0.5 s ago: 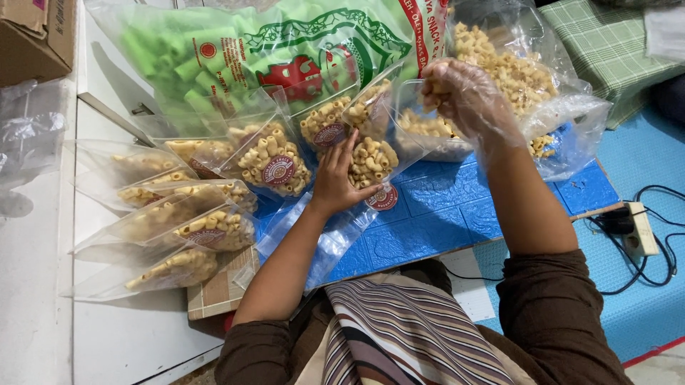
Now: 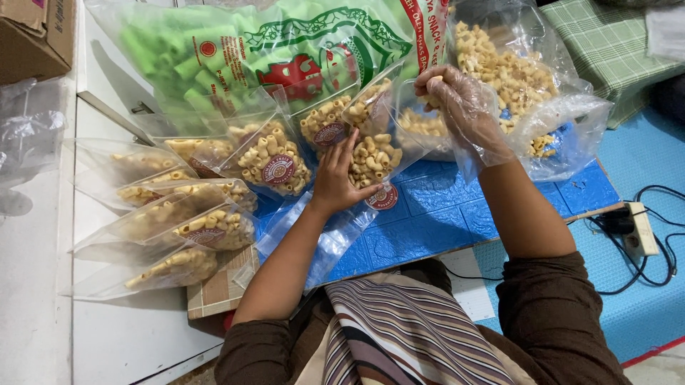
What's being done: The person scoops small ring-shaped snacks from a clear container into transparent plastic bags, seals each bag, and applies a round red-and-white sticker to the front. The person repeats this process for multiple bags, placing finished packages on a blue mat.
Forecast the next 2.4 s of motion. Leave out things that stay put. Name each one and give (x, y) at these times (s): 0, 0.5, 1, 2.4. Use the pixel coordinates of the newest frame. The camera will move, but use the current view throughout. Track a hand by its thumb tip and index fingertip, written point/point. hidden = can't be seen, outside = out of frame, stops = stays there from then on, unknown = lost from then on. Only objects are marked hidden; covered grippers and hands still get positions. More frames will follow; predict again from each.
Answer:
right hand: (431, 81)/(421, 86) (431, 91)/(421, 88) (429, 94)/(416, 79) (441, 120)/(435, 121)

